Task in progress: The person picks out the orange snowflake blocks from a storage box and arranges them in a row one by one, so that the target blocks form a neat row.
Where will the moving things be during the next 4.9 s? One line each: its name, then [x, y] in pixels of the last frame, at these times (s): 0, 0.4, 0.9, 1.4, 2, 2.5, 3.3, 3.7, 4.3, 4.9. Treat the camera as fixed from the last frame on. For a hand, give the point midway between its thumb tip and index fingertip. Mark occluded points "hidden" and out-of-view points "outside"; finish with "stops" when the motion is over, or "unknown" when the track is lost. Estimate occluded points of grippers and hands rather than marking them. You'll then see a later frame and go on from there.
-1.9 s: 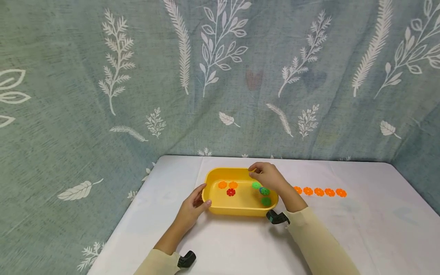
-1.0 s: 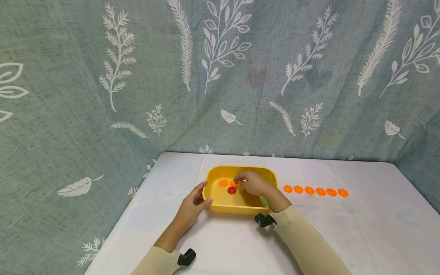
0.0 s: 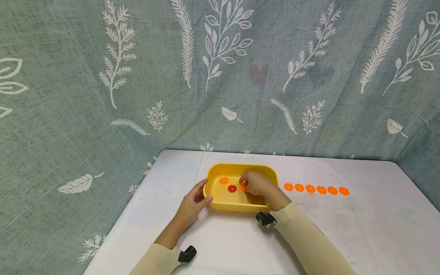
orange snowflake block: [243, 187] [244, 186] [244, 182] [249, 180] [261, 175] [272, 176] [302, 179] [314, 181] [330, 184] [344, 184]
right hand: [234, 187] [235, 187] [233, 185] [237, 181] [247, 174] [260, 175] [289, 177] [300, 180] [317, 183] [332, 183]

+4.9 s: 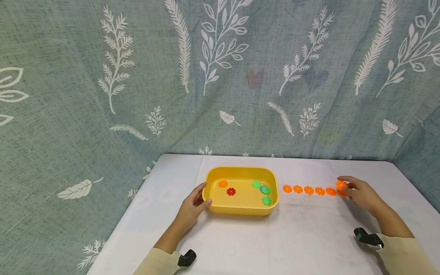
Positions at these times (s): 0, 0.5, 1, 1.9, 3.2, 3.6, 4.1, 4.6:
orange snowflake block: [342, 185] [351, 187] [354, 189] [354, 191] stops
right hand: [330, 184] [340, 187] [344, 189] [345, 191] [347, 188] [341, 176] [319, 165] [288, 161]

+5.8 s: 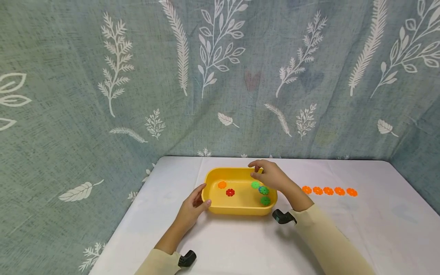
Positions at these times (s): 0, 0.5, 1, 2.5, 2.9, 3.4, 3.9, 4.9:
orange snowflake block: [222, 185] [222, 185] [222, 185] [222, 185] [222, 188] [221, 190] [220, 189] [245, 181]
right hand: [241, 170] [225, 176] [222, 178] [215, 186] [214, 188] [214, 189] [212, 188] [236, 179]

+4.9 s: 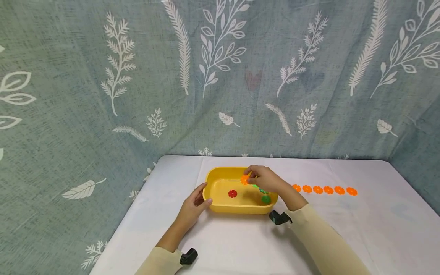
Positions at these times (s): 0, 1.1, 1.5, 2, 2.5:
orange snowflake block: [245, 180] [292, 179] [305, 181] [322, 183] [338, 183]
right hand: [237, 178] [283, 177] [297, 179] [313, 180] [329, 181]

